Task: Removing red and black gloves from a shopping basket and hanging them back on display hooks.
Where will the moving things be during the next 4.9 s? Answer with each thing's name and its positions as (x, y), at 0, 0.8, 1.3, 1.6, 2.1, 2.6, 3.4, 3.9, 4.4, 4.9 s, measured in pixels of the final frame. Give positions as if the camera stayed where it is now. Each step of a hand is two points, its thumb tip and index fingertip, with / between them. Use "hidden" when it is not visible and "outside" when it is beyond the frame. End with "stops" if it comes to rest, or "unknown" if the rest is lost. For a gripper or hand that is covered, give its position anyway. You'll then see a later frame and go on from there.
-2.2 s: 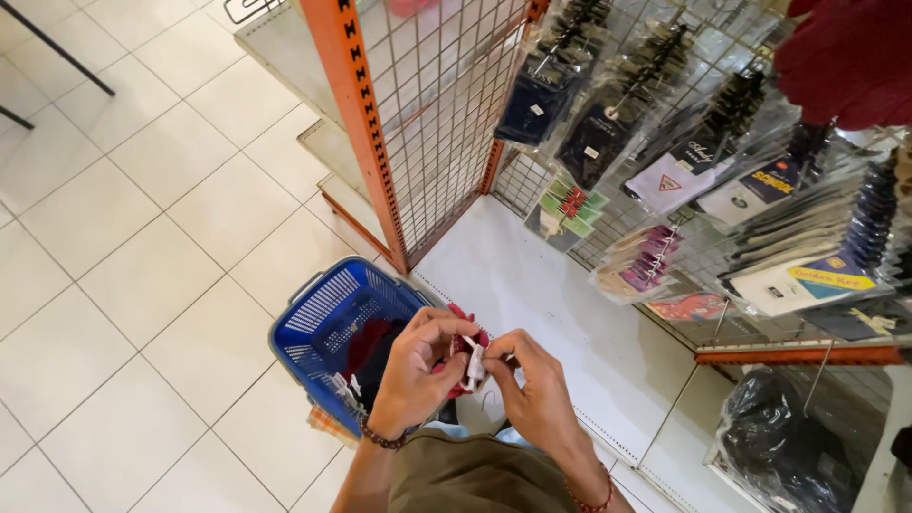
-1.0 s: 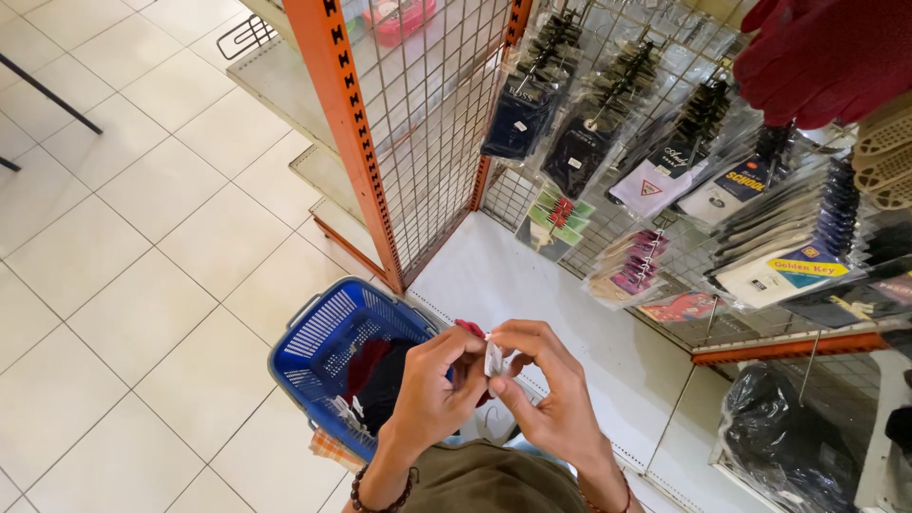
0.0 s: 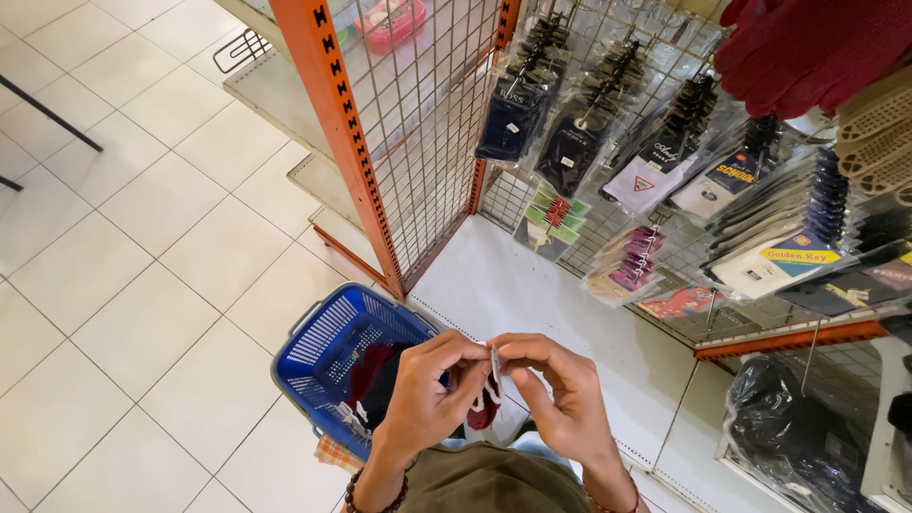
red gloves with white cuffs: (484, 395) (490, 403) (488, 408) (487, 410) (493, 394) (503, 383) (495, 381) (497, 365) (493, 384) (515, 380)
left hand: (487, 363)/(487, 360) (493, 373)/(494, 368) (493, 376)/(493, 376) (497, 377)/(499, 374) (496, 371)/(494, 365) (506, 366)/(494, 364) (497, 360)/(501, 341) (490, 341)/(499, 326) (501, 363)/(512, 351) (531, 377)/(534, 344)
right hand: (514, 373)/(501, 356) (510, 390)/(501, 372) (524, 385)/(503, 368) (513, 376)/(512, 366) (511, 373)/(512, 363) (517, 362)/(520, 356) (526, 356)/(528, 356) (519, 365)/(524, 364) (514, 376)/(518, 375) (548, 360)/(553, 360)

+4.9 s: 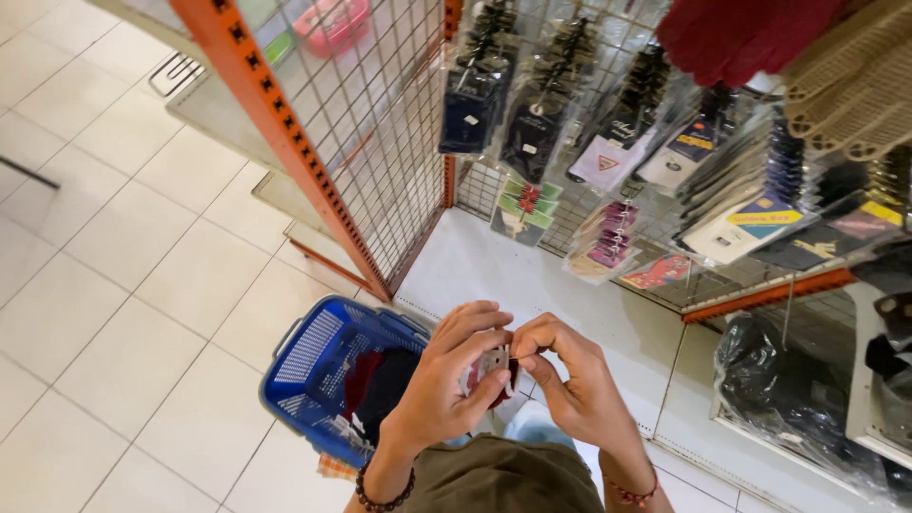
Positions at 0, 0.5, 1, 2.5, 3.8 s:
red gloves with white cuffs: (490, 379) (635, 340) (823, 137) outside hidden
left hand: (506, 373)/(506, 340) (628, 333)/(637, 292) (873, 91)/(891, 26) outside (382, 398)/(376, 392)
right hand: (521, 354)/(525, 355) (660, 284)/(672, 283) outside outside (473, 371)/(461, 353)

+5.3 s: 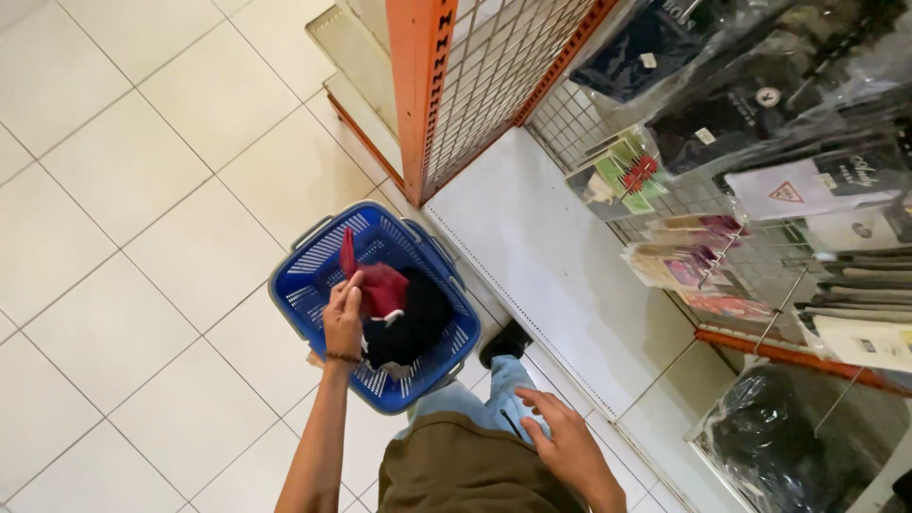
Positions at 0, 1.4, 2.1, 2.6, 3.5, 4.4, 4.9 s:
red gloves with white cuffs: (375, 286) (670, 337) (743, 368) (798, 419) (781, 466) outside outside
left hand: (355, 290)/(360, 275) (655, 349)/(653, 328) (747, 388)/(757, 365) (883, 472)/outside outside unknown
right hand: (522, 420)/(517, 390) (725, 450)/(732, 419) (812, 448)/(828, 433) (831, 452)/(842, 438) (854, 458)/(860, 449) outside unknown

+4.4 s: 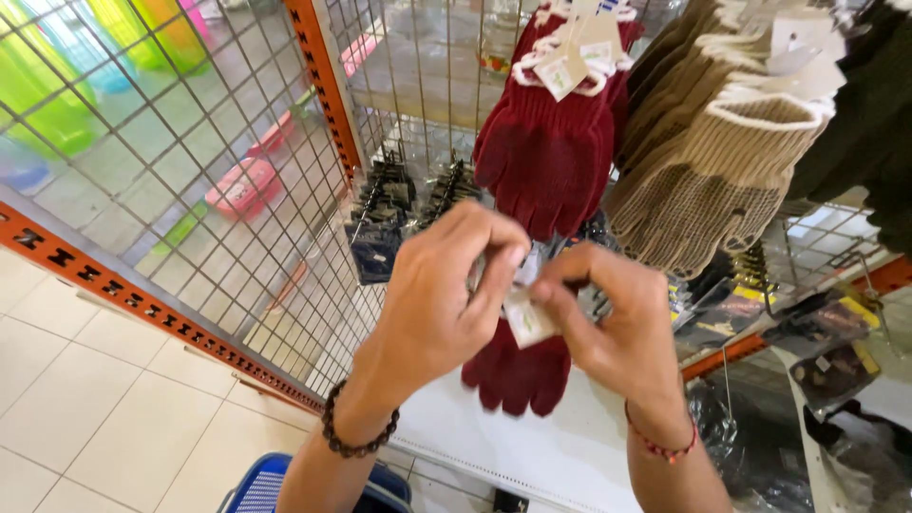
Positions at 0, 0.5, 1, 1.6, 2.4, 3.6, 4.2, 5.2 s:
red gloves with white cuffs: (519, 359) (552, 180) (564, 178) (562, 167) (466, 222) stops
blue plastic shopping basket: (271, 487) (271, 487) (271, 487) (271, 487) (271, 487) outside outside outside
left hand: (513, 255)/(514, 250) outside (581, 22)/(578, 1) (569, 58)/outside (420, 420)/(398, 398) outside outside outside
right hand: (542, 290)/(548, 290) (594, 41)/(603, 51) (608, 50)/(632, 30) (735, 132)/(753, 107) (508, 412)/(499, 406) outside outside outside

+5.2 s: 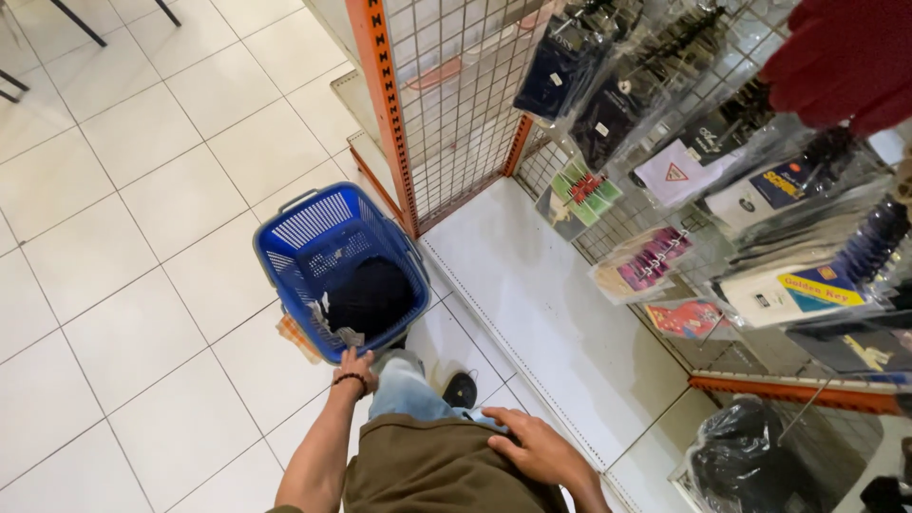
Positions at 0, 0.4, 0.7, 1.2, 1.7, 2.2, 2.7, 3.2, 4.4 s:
black gloves with white cuffs: (365, 296) (365, 296) (365, 296) (365, 296) (341, 264) (352, 254) (375, 210) (416, 225) (480, 182)
blue plastic shopping basket: (342, 272) (322, 252) (322, 247) (326, 255) stops
left hand: (372, 371)/(369, 348) (360, 343)/(352, 336) (349, 332)/(350, 325) (316, 294)/(309, 280) (311, 283)/(313, 282) (345, 261)/(348, 266) (372, 241)/(375, 240) (420, 247)/(414, 252) (471, 173)/(473, 167)
right hand: (492, 441)/(482, 411) (497, 421)/(489, 397) (479, 386)/(473, 363) (427, 310)/(429, 293) (413, 308)/(420, 293) (406, 294)/(412, 277) (385, 238)/(387, 205) (415, 246)/(419, 233) (508, 149)/(511, 142)

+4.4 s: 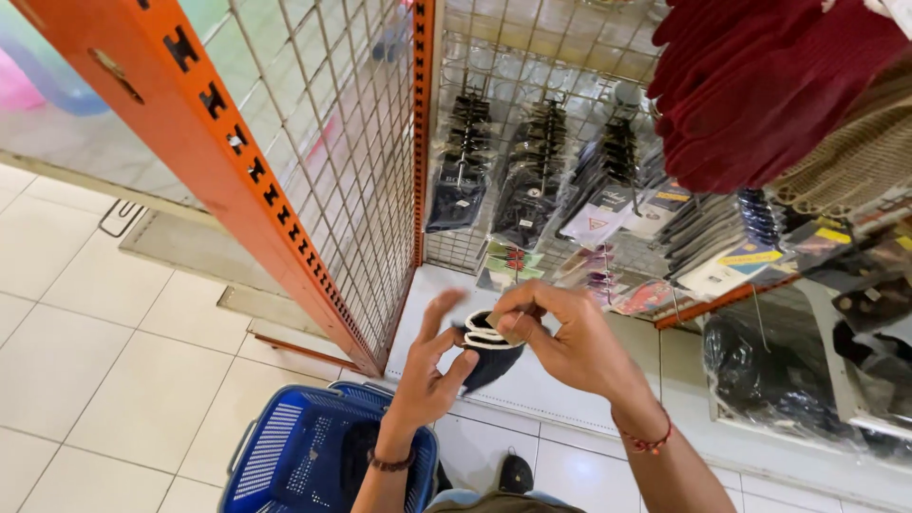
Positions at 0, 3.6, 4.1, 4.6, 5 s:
black gloves with white cuffs: (363, 453) (363, 453) (363, 453) (353, 460) (316, 460)
left hand: (476, 349)/(473, 342) (371, 494)/(354, 490) (353, 510)/(331, 497) (348, 481)/(339, 485) (342, 465)/(328, 457)
right hand: (505, 320)/(503, 313) (520, 196)/(523, 192) (511, 382)/(500, 368) (468, 402)/(457, 387) (386, 450)/(363, 433)

